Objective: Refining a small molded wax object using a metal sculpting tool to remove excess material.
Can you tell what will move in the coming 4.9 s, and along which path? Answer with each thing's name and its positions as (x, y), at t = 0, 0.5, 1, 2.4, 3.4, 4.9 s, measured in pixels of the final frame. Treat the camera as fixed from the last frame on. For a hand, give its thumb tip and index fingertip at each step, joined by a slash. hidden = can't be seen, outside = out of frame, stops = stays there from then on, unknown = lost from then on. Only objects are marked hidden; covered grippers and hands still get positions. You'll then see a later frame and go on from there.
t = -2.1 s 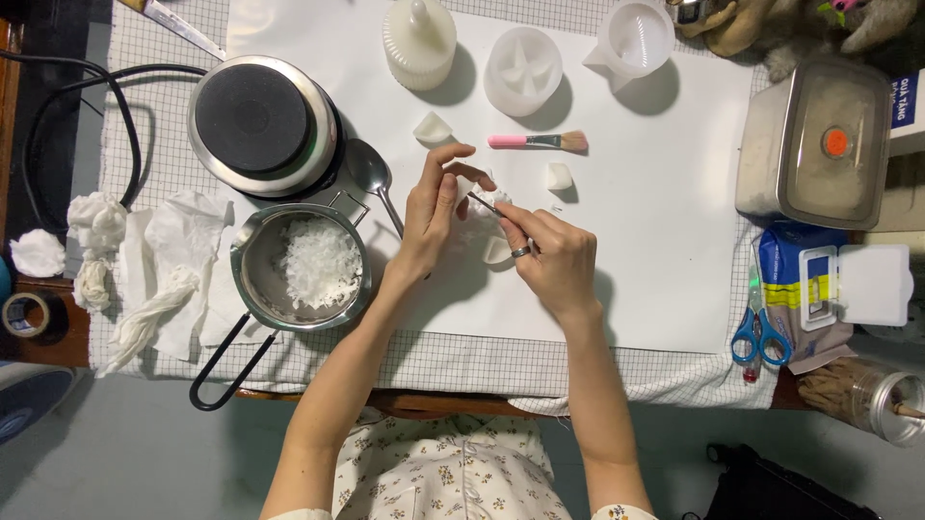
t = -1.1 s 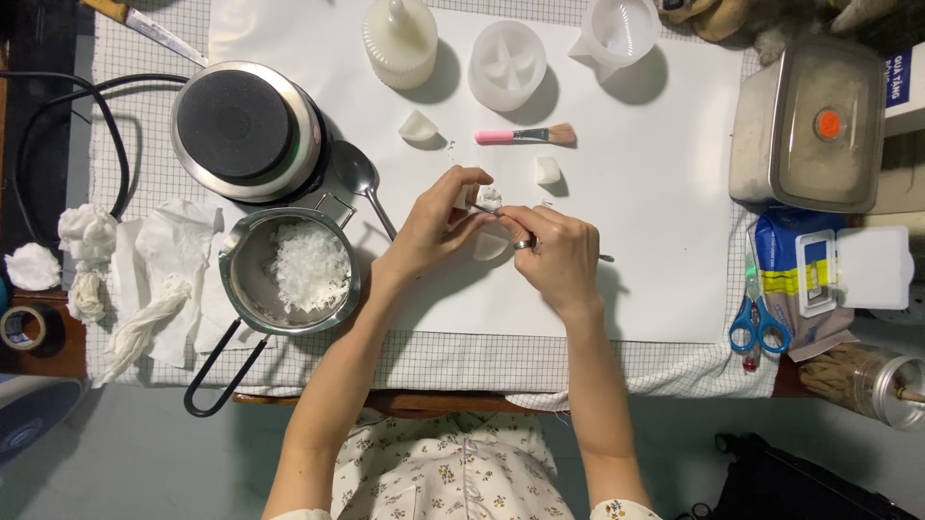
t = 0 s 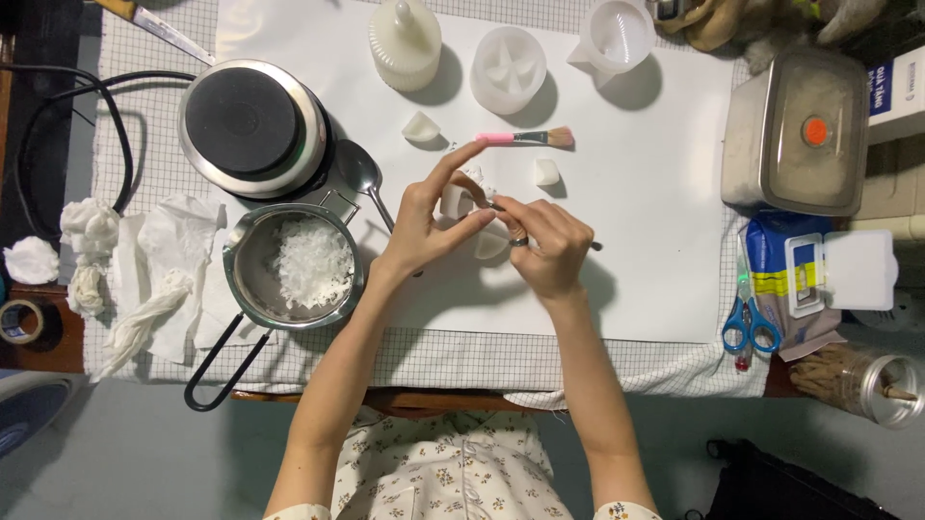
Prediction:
small white molded wax piece: (454, 202) hidden hidden (459, 246) (444, 205) (457, 203)
left hand: (494, 213)/(485, 142) (394, 204)/(439, 220) outside (435, 223)/(491, 238) (484, 205)/(469, 188) (491, 213)/(475, 201)
right hand: (496, 206)/(492, 201) (502, 209)/(498, 201) (509, 202)/(508, 201) (525, 194)/(524, 198) (517, 199)/(528, 210) (499, 211)/(506, 218)

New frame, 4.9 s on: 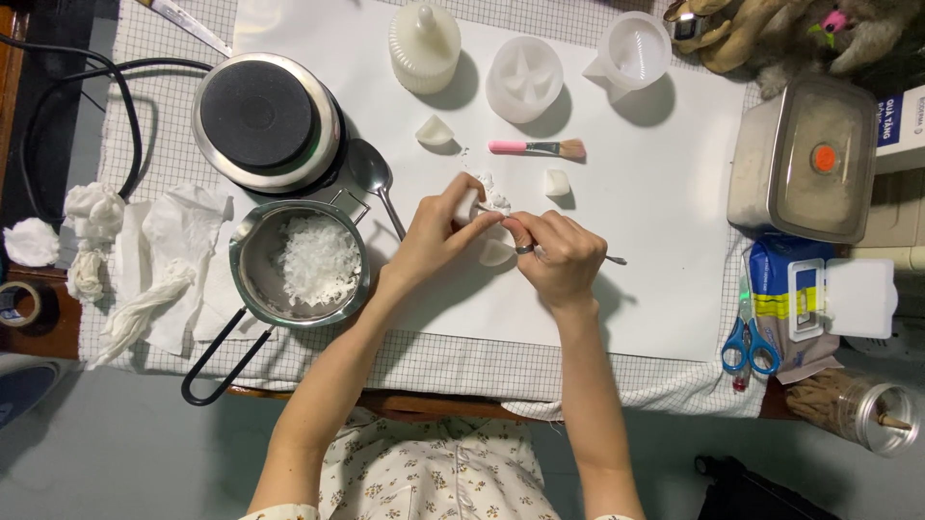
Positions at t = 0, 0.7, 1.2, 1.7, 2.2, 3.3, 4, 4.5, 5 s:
small white molded wax piece: (465, 207) (475, 205) (475, 193) (464, 201) (470, 201) (463, 216) (463, 216) (462, 219) (457, 223)
left hand: (499, 219)/(484, 206) (493, 222)/(490, 176) (479, 201)/(492, 161) (492, 225)/(482, 179) (498, 227)/(493, 186) (500, 213)/(492, 218) (494, 222)/(490, 205) (496, 217)/(493, 218) (492, 209)/(484, 238)

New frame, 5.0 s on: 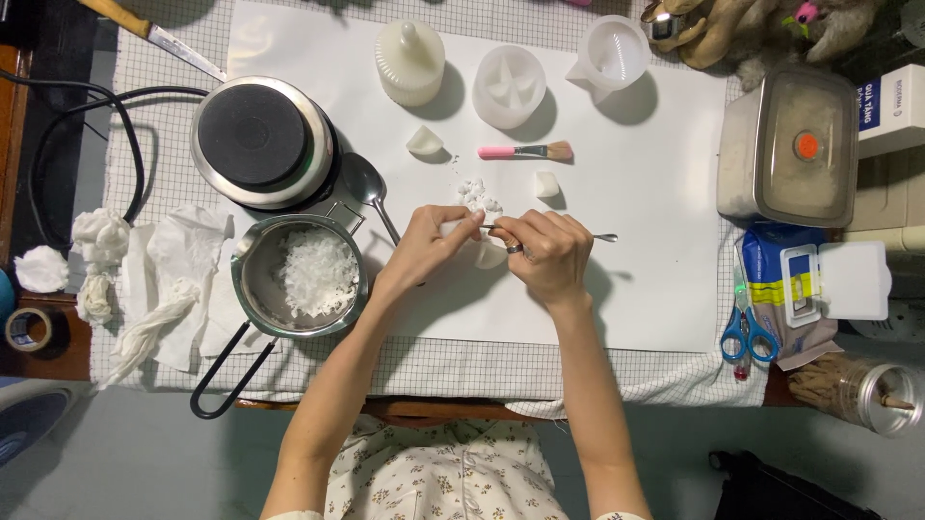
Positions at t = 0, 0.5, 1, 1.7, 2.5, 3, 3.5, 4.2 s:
metal sculpting tool: (543, 233) (554, 226) (556, 224) (548, 229) (536, 234) (532, 229) (532, 238) (497, 225)
small white molded wax piece: (449, 228) (450, 226) (451, 221) (451, 210) (459, 220) (449, 221) (462, 217) (470, 203)
left hand: (483, 213)/(477, 241) (450, 183)/(476, 224) (486, 217)/(491, 210) (444, 186)/(464, 187) (452, 196)/(475, 210) (434, 184)/(466, 209) (451, 200)/(474, 204) (480, 213)/(483, 178)
right hand: (491, 226)/(500, 229) (506, 220)/(508, 215) (503, 219)/(513, 213) (499, 221)/(510, 223) (490, 223)/(497, 226) (493, 220)/(499, 220) (486, 222)/(497, 228) (493, 234)/(492, 232)

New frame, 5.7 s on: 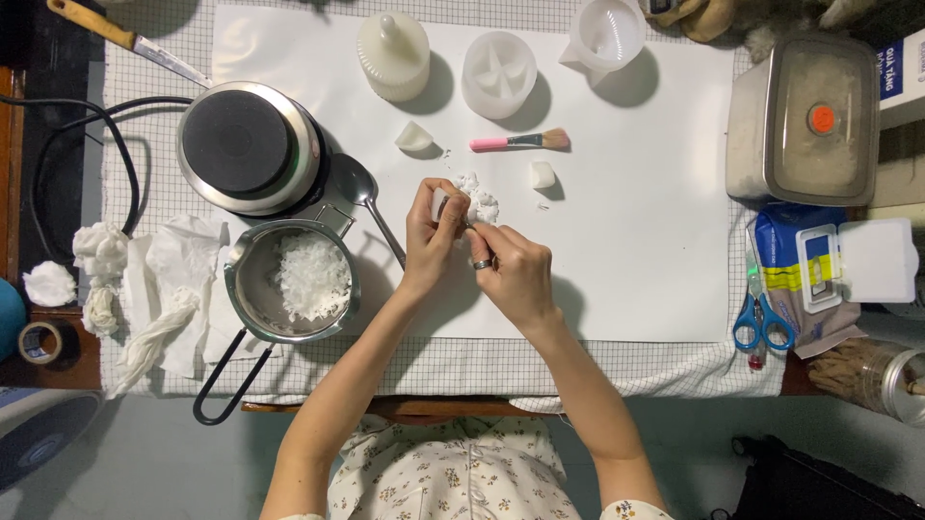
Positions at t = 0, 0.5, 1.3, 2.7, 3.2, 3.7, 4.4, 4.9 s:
metal sculpting tool: (478, 233) (474, 225) (480, 229) (481, 223) (516, 235) (535, 236) stops
small white molded wax piece: (441, 204) (436, 203) (447, 204) (451, 213) (442, 193) (454, 208) (451, 217) (454, 219)
left hand: (459, 195)/(459, 199) (452, 192)/(458, 197) (470, 199)/(463, 196) (437, 187)/(460, 199) (457, 210)/(447, 170) (488, 217)/(473, 198) (489, 212)/(471, 211) (492, 233)/(474, 207)
right hand: (471, 232)/(472, 234) (471, 227)/(473, 230) (477, 232)/(478, 234) (479, 224)/(476, 221) (486, 221)/(490, 226) (493, 214)/(500, 219) (485, 221)/(494, 223) (488, 228)/(494, 232)

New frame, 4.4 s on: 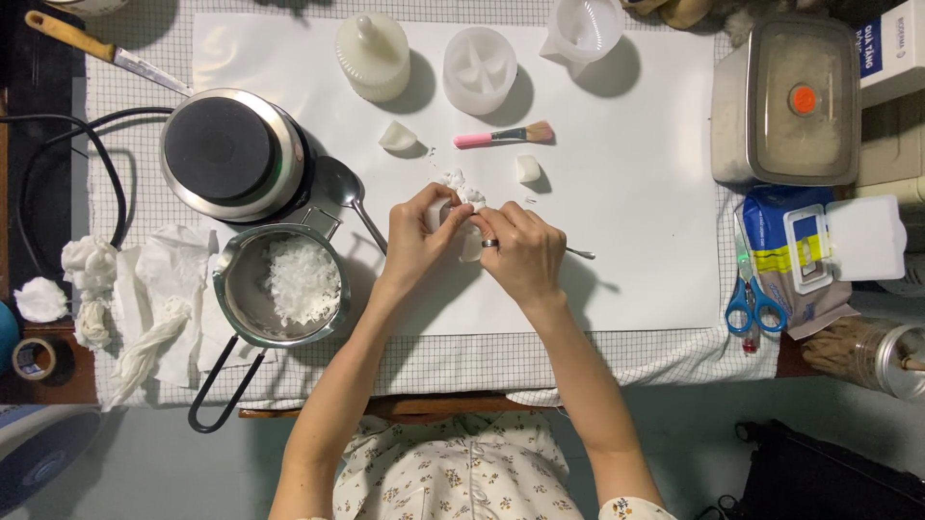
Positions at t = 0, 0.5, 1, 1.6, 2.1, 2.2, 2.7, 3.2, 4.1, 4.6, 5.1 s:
metal sculpting tool: (523, 230) (523, 227) (525, 223) (530, 218) (528, 220) (530, 220) (529, 208) (520, 202) (470, 219) (492, 243) (514, 231)
small white molded wax piece: (439, 214) (442, 216) (435, 218) (431, 214) (428, 216) (425, 215) (423, 216) (430, 211) (418, 206) (419, 213) (439, 211)
left hand: (477, 207)/(459, 207) (480, 228)/(461, 202) (469, 216)/(465, 211) (428, 190)/(457, 190) (463, 202)/(463, 201) (456, 197)/(455, 198) (423, 195)/(435, 203) (456, 201)/(450, 199) (388, 173)/(434, 192) (392, 185)/(433, 208) (426, 183)/(457, 220)
right hand: (472, 216)/(482, 218) (477, 223)/(483, 227) (472, 213)/(483, 217) (486, 211)/(495, 210) (478, 212)/(489, 213) (482, 212)/(491, 213) (507, 195)/(507, 190) (510, 196)/(487, 196) (463, 219)/(454, 210) (455, 234)/(459, 242) (464, 217)/(474, 224)

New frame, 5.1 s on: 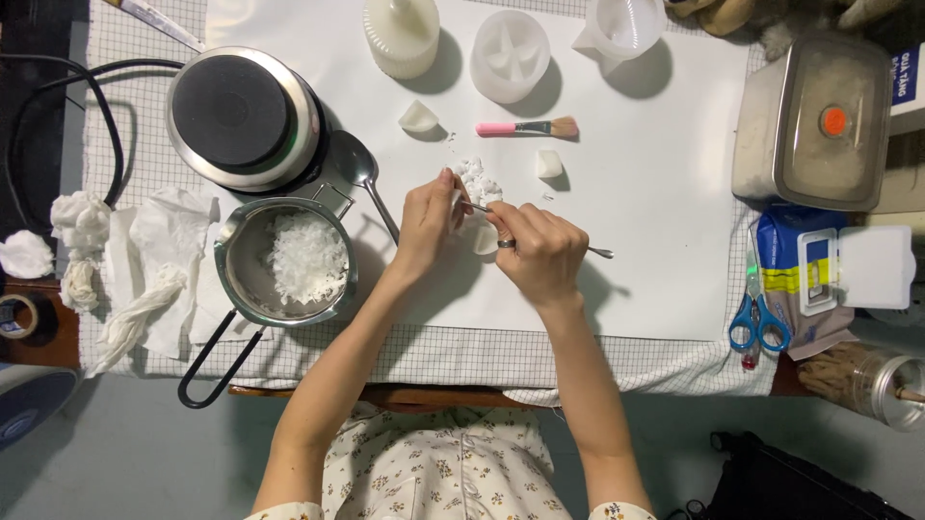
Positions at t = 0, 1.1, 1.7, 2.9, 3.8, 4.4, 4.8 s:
metal sculpting tool: (535, 228) (527, 225) (536, 228) (547, 215) (545, 211) (583, 184) (549, 266)
small white molded wax piece: (457, 201) (447, 210) (450, 211) (446, 208) (458, 196) (458, 176) (462, 190)
left hand: (447, 170)/(473, 212) (440, 174)/(456, 214) (449, 176)/(463, 220) (474, 194)/(479, 191) (477, 200)/(475, 184) (474, 199)/(456, 133) (489, 225)/(473, 171)
right hand: (485, 209)/(492, 217) (472, 211)/(481, 207) (483, 214)/(489, 213) (509, 198)/(511, 190) (520, 192)/(519, 198) (555, 219)/(563, 174) (495, 239)/(481, 221)

